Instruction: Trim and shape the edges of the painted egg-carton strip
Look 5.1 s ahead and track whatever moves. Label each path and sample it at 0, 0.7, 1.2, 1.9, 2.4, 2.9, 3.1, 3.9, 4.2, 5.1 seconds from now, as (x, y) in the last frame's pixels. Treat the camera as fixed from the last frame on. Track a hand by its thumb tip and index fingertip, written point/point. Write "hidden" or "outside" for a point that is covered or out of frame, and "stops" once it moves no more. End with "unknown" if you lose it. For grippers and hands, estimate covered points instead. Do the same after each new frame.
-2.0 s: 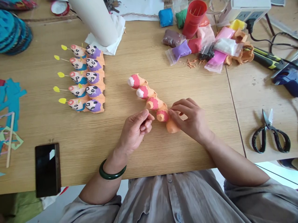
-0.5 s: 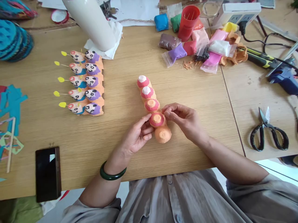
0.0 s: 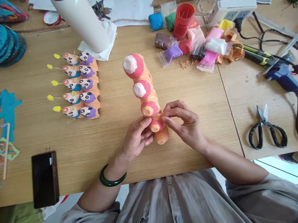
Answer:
painted egg-carton strip: (149, 104) (148, 104) (149, 104) (136, 106) (139, 106) (141, 105) (140, 108) (137, 111) (138, 108) (143, 105)
left hand: (153, 117)/(149, 126) (153, 118)/(150, 126) (154, 119)/(149, 126) (151, 123)/(143, 128) (155, 124)/(149, 128) (150, 127)/(148, 129) (153, 124)/(148, 129) (154, 126)/(152, 124) (153, 124)/(155, 117) (150, 123)/(144, 128)
right hand: (162, 118)/(162, 119) (162, 122)/(152, 120) (163, 123)/(152, 122) (159, 119)/(157, 118) (156, 124)/(159, 129) (158, 122)/(159, 129) (157, 125)/(158, 131) (157, 127)/(156, 135) (155, 124)/(158, 134) (158, 119)/(160, 128)

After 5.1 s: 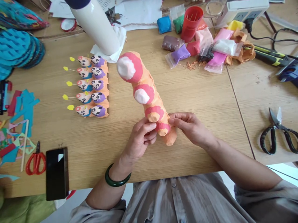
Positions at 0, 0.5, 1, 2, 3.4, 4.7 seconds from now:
painted egg-carton strip: (152, 105) (159, 104) (159, 104) (158, 102) (156, 105) (156, 105)
small piece of red clay: hidden hidden hidden hidden (155, 132) (163, 128)
left hand: (158, 123)/(152, 128) (158, 119)/(155, 123) (158, 118)/(150, 127) (160, 120)/(159, 120) (129, 122)/(167, 110) (160, 124)/(160, 131)
right hand: (166, 119)/(167, 128) (169, 113)/(170, 119) (171, 111)/(172, 118) (169, 113)/(169, 122) (155, 133)/(156, 130) (165, 130)/(165, 130)

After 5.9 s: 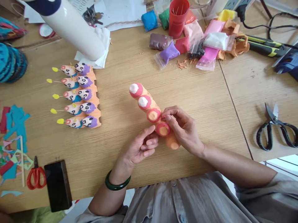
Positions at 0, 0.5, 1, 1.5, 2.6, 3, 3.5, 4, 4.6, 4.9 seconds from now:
painted egg-carton strip: (154, 115) (136, 115) (138, 116) (138, 115) (140, 117) (132, 118) (132, 115) (130, 118) (128, 123) (127, 120)
left hand: (157, 126)/(154, 136) (153, 129)/(151, 138) (155, 131)/(152, 139) (154, 131)/(151, 139) (155, 130)/(150, 139) (151, 130)/(148, 136) (150, 128)/(147, 137) (151, 128)/(149, 139) (153, 131)/(150, 138) (151, 129)/(150, 139)
right hand: (165, 115)/(163, 118) (170, 125)/(159, 128) (168, 128)/(156, 132) (167, 128)/(155, 132) (164, 132)/(152, 134) (168, 130)/(150, 133) (166, 133)/(153, 134) (155, 126)/(159, 133) (154, 132)/(156, 137) (153, 131)/(157, 132)

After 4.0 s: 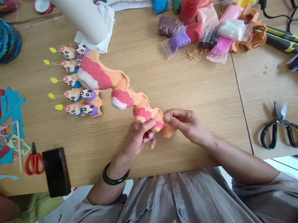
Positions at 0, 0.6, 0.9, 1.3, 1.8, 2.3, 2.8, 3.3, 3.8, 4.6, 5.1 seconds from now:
painted egg-carton strip: (136, 107) (133, 112) (133, 109) (136, 109) (140, 110) (146, 107) (142, 107) (144, 109) (152, 105) stops
left hand: (156, 119)/(153, 131) (157, 124)/(153, 130) (156, 121)/(154, 131) (157, 122)/(154, 131) (159, 124)/(156, 134) (162, 127)/(156, 136) (158, 122)/(153, 134) (161, 125)/(156, 135) (162, 126)/(158, 135) (159, 123)/(155, 131) (160, 122)/(157, 132)
right hand: (162, 117)/(164, 126) (160, 122)/(161, 130) (160, 122)/(162, 124) (159, 123)/(164, 125) (161, 125)/(166, 129) (160, 126)/(167, 129) (162, 119)/(165, 132) (160, 127)/(165, 129) (160, 126)/(165, 126) (161, 126)/(164, 129) (160, 125)/(163, 128)

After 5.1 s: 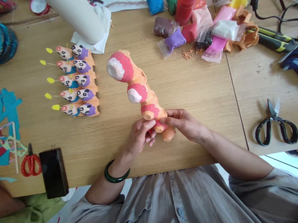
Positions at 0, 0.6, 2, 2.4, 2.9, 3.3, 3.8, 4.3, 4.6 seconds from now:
painted egg-carton strip: (147, 103) (142, 103) (146, 99) (148, 99) (146, 92) (147, 98) (144, 106) (151, 98) (153, 99)
left hand: (157, 120)/(154, 130) (156, 115)/(151, 128) (149, 113)/(144, 120) (149, 113)/(143, 123) (150, 116)/(145, 130) (152, 118)/(147, 131) (157, 123)/(150, 134) (156, 120)/(147, 133) (160, 124)/(150, 136)
right hand: (156, 123)/(159, 126) (157, 123)/(160, 126) (159, 115)/(161, 114) (162, 111)/(162, 115) (163, 116)/(162, 120) (161, 123)/(158, 127) (160, 126)/(159, 131) (162, 118)/(163, 123) (162, 117)/(161, 123)

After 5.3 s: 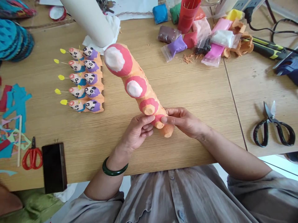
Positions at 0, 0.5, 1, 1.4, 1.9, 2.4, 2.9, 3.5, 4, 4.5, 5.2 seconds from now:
painted egg-carton strip: (144, 99) (153, 98) (155, 100) (150, 99) (152, 91) (153, 93) (151, 101) (156, 100) (155, 101) (152, 100) (148, 100)
left hand: (158, 116)/(145, 124) (155, 112)/(146, 122) (157, 116)/(153, 119) (158, 115)/(151, 118) (157, 119)/(149, 126) (156, 117)/(150, 129) (160, 118)/(153, 127) (159, 115)/(154, 125) (160, 116)/(153, 127) (155, 109)/(149, 121) (138, 102)/(141, 112)
right hand: (160, 120)/(160, 123) (165, 108)/(160, 115) (165, 113)/(163, 115) (164, 108)/(163, 111) (169, 108)/(166, 113) (168, 110)/(168, 115) (162, 118)/(164, 120) (162, 115)/(164, 118) (162, 111)/(162, 116) (162, 108)/(159, 103) (164, 107)/(162, 105)

